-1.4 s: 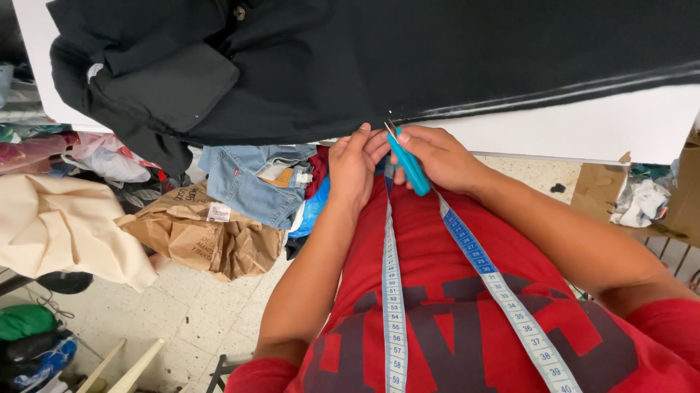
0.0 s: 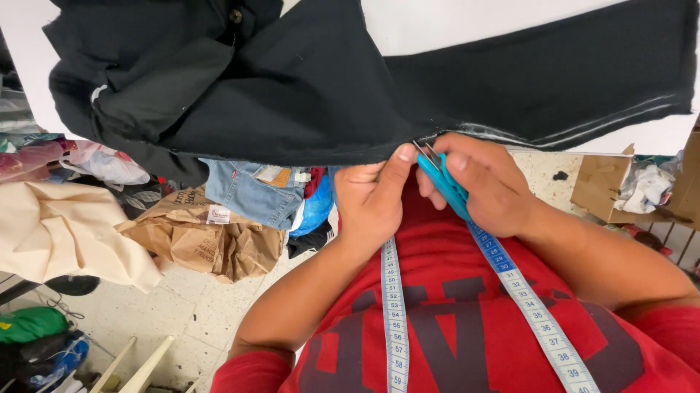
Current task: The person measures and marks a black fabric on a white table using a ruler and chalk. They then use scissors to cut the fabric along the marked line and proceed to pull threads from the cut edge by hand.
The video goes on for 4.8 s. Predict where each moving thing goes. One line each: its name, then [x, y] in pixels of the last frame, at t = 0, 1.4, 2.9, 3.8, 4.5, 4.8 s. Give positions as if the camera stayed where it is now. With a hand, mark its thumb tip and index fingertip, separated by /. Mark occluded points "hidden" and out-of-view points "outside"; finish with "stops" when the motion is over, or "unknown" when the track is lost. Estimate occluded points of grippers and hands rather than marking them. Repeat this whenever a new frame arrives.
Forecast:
black trousers: [323, 93] [336, 126] [342, 131] [343, 120] stops
teal thread snips: [443, 180] [478, 208] [462, 197] [473, 198] [480, 174] [480, 173]
left hand: [406, 149]/[417, 152] [432, 173]/[451, 188] [419, 180]/[438, 196] [422, 175]/[433, 166] [427, 167]/[431, 156] [428, 166]/[433, 160]
right hand: [446, 150]/[416, 179] [495, 174]/[453, 197] [450, 187]/[439, 194] [474, 159]/[453, 196] [459, 158]/[444, 191] [456, 158]/[445, 185]

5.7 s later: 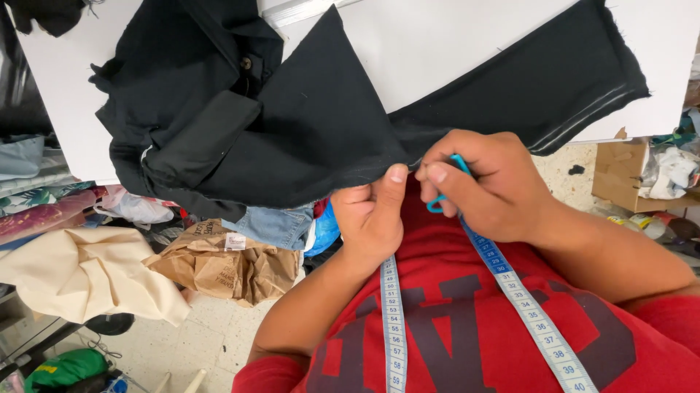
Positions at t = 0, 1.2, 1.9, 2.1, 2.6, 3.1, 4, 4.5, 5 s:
black trousers: [325, 140] [329, 141] [331, 138] [331, 137] [332, 130] [329, 127] [303, 124] [314, 131] [308, 134]
teal thread snips: [456, 169] [457, 170] [467, 161] [481, 164] [456, 157] [460, 156] [444, 168] [484, 153] [479, 158]
left hand: [403, 173]/[408, 162] [403, 167]/[408, 157] [404, 172]/[404, 158] [410, 166]/[413, 164] [414, 169]/[414, 165] [408, 163]/[403, 163] [379, 145]/[393, 162] [426, 178]/[434, 161] [414, 175]/[414, 174]
right hand: [435, 162]/[427, 190] [431, 158]/[422, 184] [430, 156]/[424, 174] [431, 164]/[444, 144] [443, 135]/[448, 136] [428, 142]/[416, 140] [411, 151]/[418, 157] [442, 167]/[458, 170] [444, 172]/[420, 136]

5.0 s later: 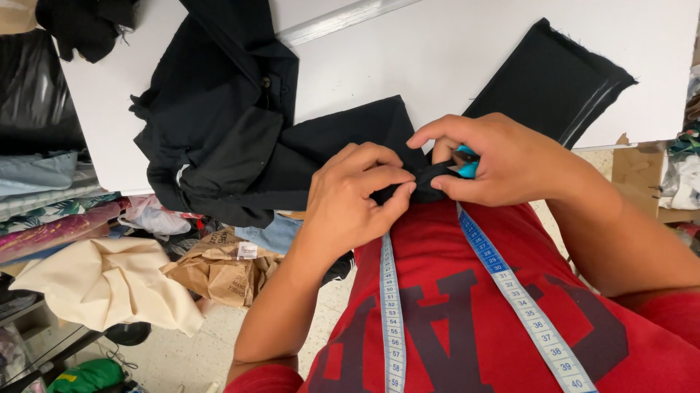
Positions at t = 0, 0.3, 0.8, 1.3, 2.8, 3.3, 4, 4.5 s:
black trousers: [312, 145] [324, 148] [350, 144] [354, 146] [358, 145] [360, 140] [337, 138] [339, 121]
teal thread snips: [466, 164] [449, 173] [468, 195] [473, 197] [515, 55] [492, 46] stops
left hand: [410, 182]/[410, 181] [402, 184]/[411, 195] [424, 157]/[438, 162] [445, 173]/[458, 171] [441, 179]/[455, 166] [459, 181]/[468, 171] [390, 155]/[403, 158] [430, 136]/[440, 144]
right hand: [440, 179]/[416, 146] [429, 193]/[413, 153] [452, 207]/[449, 185] [450, 205]/[467, 213] [499, 64]/[519, 21] [475, 186]/[482, 173] [479, 150]/[477, 156] [454, 156]/[464, 120]

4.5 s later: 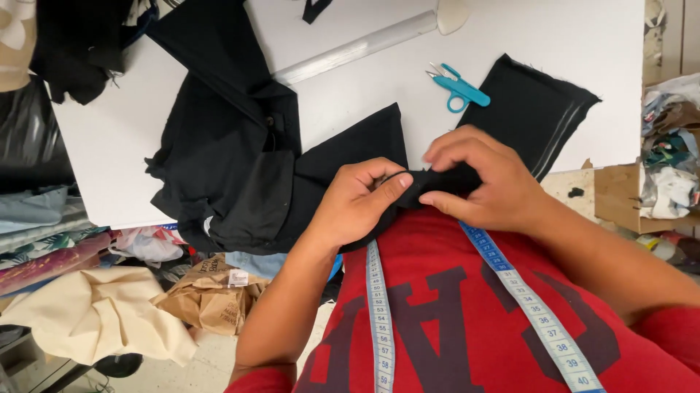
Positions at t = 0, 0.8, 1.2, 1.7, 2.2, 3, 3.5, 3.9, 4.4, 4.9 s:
black trousers: [317, 169] [317, 160] [316, 160] [316, 162] [317, 167] [321, 163] [315, 165] [306, 161] [318, 183] [327, 185]
left hand: [401, 180]/[411, 187] [404, 164]/[411, 170] [403, 162]/[411, 167] [408, 167]/[417, 170] [390, 161]/[398, 169] [407, 160]/[418, 169] [396, 166]/[407, 168] [384, 170]/[388, 177] [403, 200]/[407, 204] [409, 217]/[411, 215]
right hand: [424, 198]/[430, 166] [423, 171]/[420, 164] [432, 180]/[434, 163] [428, 178]/[422, 183] [475, 147]/[470, 151] [429, 173]/[416, 182] [460, 179]/[447, 148] [432, 179]/[441, 185] [419, 194]/[428, 208] [427, 212]/[428, 212]

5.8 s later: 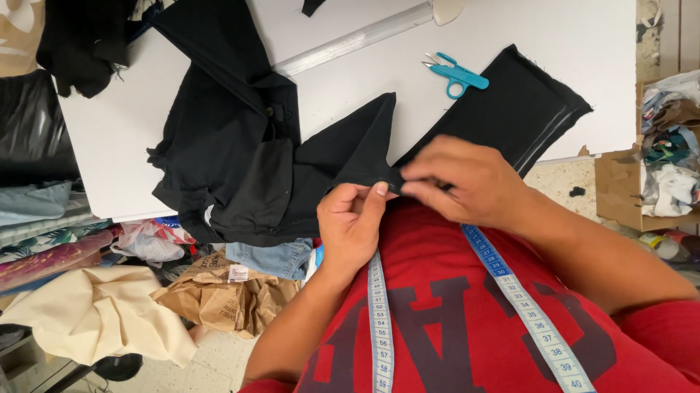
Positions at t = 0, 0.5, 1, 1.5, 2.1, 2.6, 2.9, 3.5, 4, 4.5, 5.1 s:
black trousers: [319, 162] [313, 164] [317, 144] [293, 167] [311, 159] [308, 157] [315, 152] [318, 150] [314, 152] [317, 153] [325, 156]
left hand: [381, 186]/[386, 193] [354, 175]/[361, 181] [356, 166]/[358, 160] [372, 148]/[386, 151] [398, 169]/[411, 169] [388, 167]/[403, 168] [390, 167]/[406, 171] [387, 177]/[397, 183] [373, 174]/[386, 183] [378, 171]/[393, 181] [407, 183]/[409, 182]
right hand: [409, 183]/[407, 174] [401, 165]/[400, 175] [401, 157]/[389, 159] [425, 133]/[415, 134] [419, 166]/[419, 166] [458, 149]/[467, 148] [440, 173]/[445, 173] [427, 156]/[428, 147] [431, 161]/[430, 155] [431, 178]/[425, 182] [451, 181]/[454, 179]

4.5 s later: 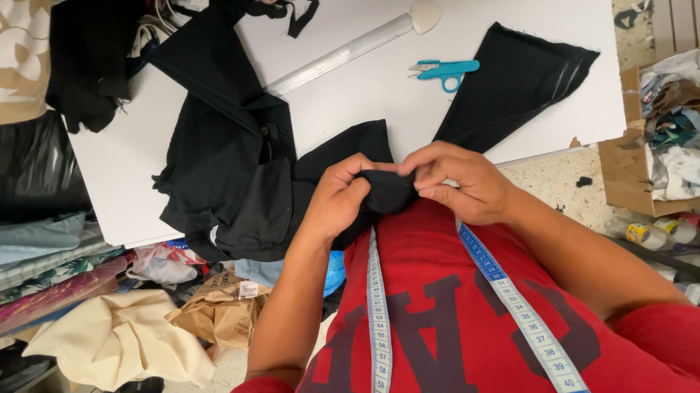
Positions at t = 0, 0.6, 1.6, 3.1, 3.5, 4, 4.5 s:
black trousers: [310, 170] [319, 172] [313, 169] [309, 185] [315, 194] [309, 194] [310, 190]
left hand: [369, 183]/[384, 191] [400, 192]/[401, 190] [391, 189]/[387, 177] [386, 201]/[393, 195] [400, 221]/[399, 224] [374, 210]/[377, 215] [389, 217]/[385, 226]
right hand: [420, 186]/[415, 189] [442, 186]/[445, 184] [439, 187]/[439, 129] [405, 207]/[407, 207] [417, 213]/[420, 214] [423, 195]/[425, 197] [399, 204]/[411, 207]

